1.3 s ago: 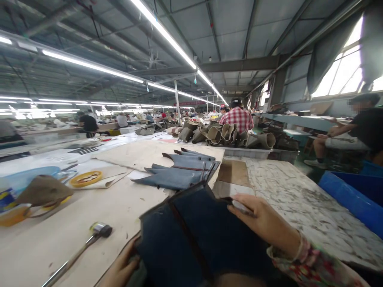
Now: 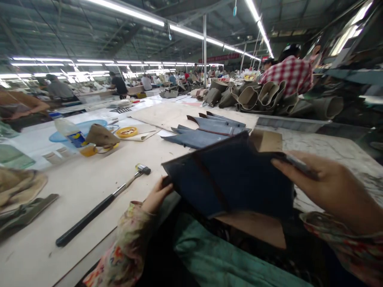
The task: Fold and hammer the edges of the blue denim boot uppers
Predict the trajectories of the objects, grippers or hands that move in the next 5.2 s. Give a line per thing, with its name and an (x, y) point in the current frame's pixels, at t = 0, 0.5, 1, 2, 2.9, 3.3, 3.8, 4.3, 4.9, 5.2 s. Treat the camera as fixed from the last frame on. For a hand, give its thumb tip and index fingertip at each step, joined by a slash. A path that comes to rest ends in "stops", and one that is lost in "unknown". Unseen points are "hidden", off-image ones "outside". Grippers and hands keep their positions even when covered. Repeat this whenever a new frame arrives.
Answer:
blue denim boot upper: (230, 179) (240, 227) (231, 214) (234, 210) (235, 217) (233, 218) (234, 218) (235, 209) (233, 218) (232, 215)
small flat-bladed hand tool: (299, 166) (300, 223) (302, 252) (308, 235) (246, 212) (248, 216) (242, 213) (240, 210) (241, 207) (232, 204)
left hand: (174, 186)/(173, 176) (187, 195)/(186, 186) (257, 226)/(268, 214) (290, 242)/(287, 228) (230, 216)/(237, 208) (225, 223)/(232, 212) (231, 214)/(235, 210) (233, 215)/(238, 210) (225, 215)/(232, 207) (221, 213)/(226, 202)
right hand: (276, 166)/(274, 164) (291, 224)/(285, 217) (293, 248)/(286, 237) (306, 241)/(301, 220) (248, 220)/(241, 209) (247, 221)/(241, 212) (244, 217)/(237, 211) (243, 215)/(235, 206) (246, 213)/(238, 205) (238, 211)/(228, 202)

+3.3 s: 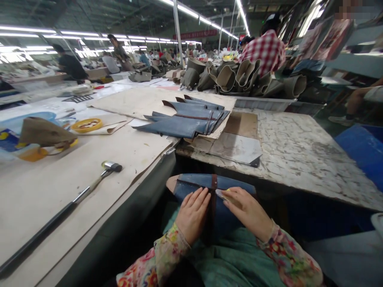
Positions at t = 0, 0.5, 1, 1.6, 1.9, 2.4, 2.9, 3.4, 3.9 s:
blue denim boot upper: (213, 201) (213, 201) (214, 193) (213, 201) (211, 199) (214, 205) stops
small flat-bladed hand tool: (226, 197) (221, 195) (219, 192) (220, 190) (211, 188) (189, 186) (200, 187) (235, 202) (237, 202)
left hand: (206, 208)/(212, 195) (211, 198)/(214, 193) (212, 198)/(218, 193) (205, 200)/(211, 191) (201, 199)/(206, 188) (181, 193)/(186, 183) (178, 191)/(182, 182) (111, 187)/(112, 178) (65, 228)/(60, 233)
right hand: (226, 201)/(220, 194) (223, 198)/(217, 194) (222, 197)/(215, 190) (225, 195)/(217, 188) (216, 194)/(207, 187) (192, 190)/(185, 186) (204, 191)/(195, 187) (239, 213)/(232, 200) (239, 215)/(233, 200)

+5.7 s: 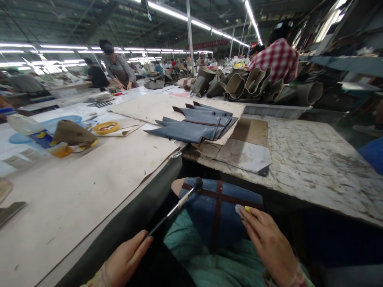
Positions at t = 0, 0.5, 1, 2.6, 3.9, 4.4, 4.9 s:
blue denim boot upper: (217, 209) (218, 209) (219, 208) (173, 189) hidden hidden hidden
black-handled mallet: (164, 219) (131, 205) (100, 191) stops
small flat-bladed hand tool: (242, 211) (254, 221) (269, 202) (182, 178) hidden hidden (272, 197)
right hand: (246, 224)/(240, 208) (256, 227)/(252, 209) (260, 204)/(258, 208) (180, 171)/(184, 183) unknown

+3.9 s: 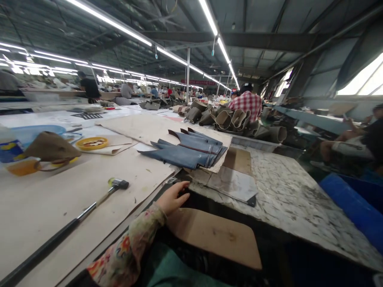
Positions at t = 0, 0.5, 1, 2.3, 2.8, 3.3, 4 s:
blue denim boot upper: (177, 156) (176, 154) (174, 159) (245, 105) (226, 172) (218, 248) (219, 251)
small flat-bladed hand tool: hidden hidden (267, 232) (278, 166) (266, 185) (255, 202) (268, 272)
left hand: (187, 194)/(189, 182) (188, 165)/(190, 160) (195, 147)/(192, 150) (184, 40)/(177, 69) (149, 164)/(150, 161) unknown

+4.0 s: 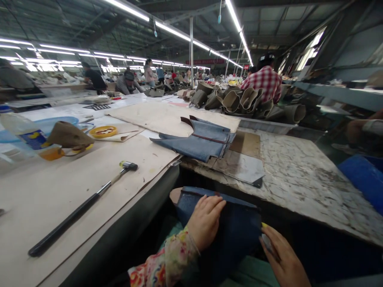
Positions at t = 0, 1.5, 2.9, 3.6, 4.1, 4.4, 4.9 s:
blue denim boot upper: (220, 223) (215, 211) (217, 218) (217, 217) (216, 214) (216, 212) (215, 218)
small flat-bladed hand tool: (267, 242) (276, 228) (228, 213) (225, 209) (223, 208) (221, 203) (222, 204)
left hand: (217, 215)/(226, 203) (264, 234)/(261, 220) (211, 221)/(215, 207) (214, 210)/(216, 209) (212, 215)/(218, 209) (216, 215)/(219, 210) (204, 211)/(208, 201)
right hand: (264, 248)/(262, 230) (276, 238)/(273, 219) (228, 219)/(223, 209) (227, 214)/(220, 209) (226, 211)/(219, 207) (223, 210)/(218, 203) (226, 210)/(219, 203)

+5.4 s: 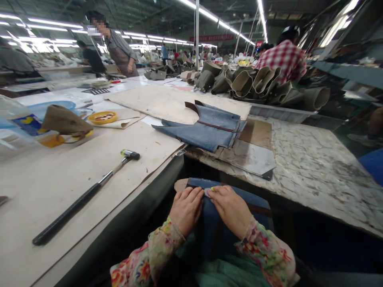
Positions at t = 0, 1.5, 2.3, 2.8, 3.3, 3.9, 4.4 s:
black-handled mallet: (95, 189) (96, 189) (198, 231) (193, 221) (199, 226) (215, 228) hidden
small flat-bladed hand tool: (210, 194) (249, 219) (250, 220) (251, 219) (254, 226) (257, 227) (259, 228)
left hand: (202, 202)/(206, 192) (90, 202)/(83, 204) (185, 248)/(186, 243) (177, 243)/(180, 237) (185, 246)/(187, 242) (203, 245)/(202, 249) unknown
right hand: (213, 198)/(206, 193) (253, 236)/(247, 218) (256, 233)/(248, 216) (256, 232)/(248, 217) (261, 240)/(251, 222) (264, 244)/(254, 225) (266, 235)/(256, 219)

